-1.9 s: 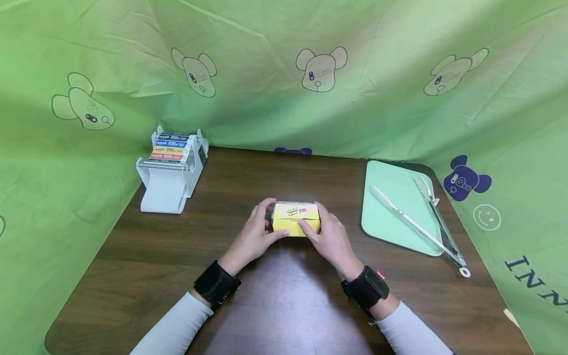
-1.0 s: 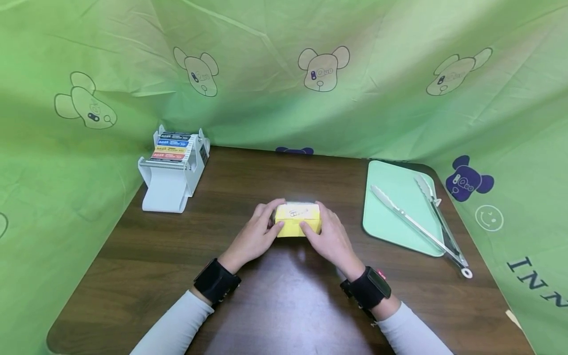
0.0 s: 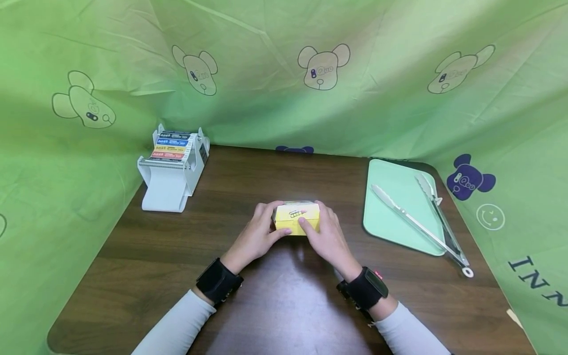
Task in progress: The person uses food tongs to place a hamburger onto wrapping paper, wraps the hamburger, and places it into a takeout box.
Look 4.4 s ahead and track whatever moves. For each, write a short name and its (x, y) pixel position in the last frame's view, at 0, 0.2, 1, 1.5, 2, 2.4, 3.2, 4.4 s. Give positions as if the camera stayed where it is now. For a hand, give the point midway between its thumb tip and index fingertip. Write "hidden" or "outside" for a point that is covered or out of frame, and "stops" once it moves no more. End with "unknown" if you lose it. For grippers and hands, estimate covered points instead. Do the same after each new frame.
left hand: (287, 219) (287, 219) (286, 218) (285, 218) (283, 215) (283, 215) (286, 218) (285, 241)
right hand: (309, 212) (309, 212) (309, 212) (309, 211) (313, 212) (311, 211) (305, 213) (309, 239)

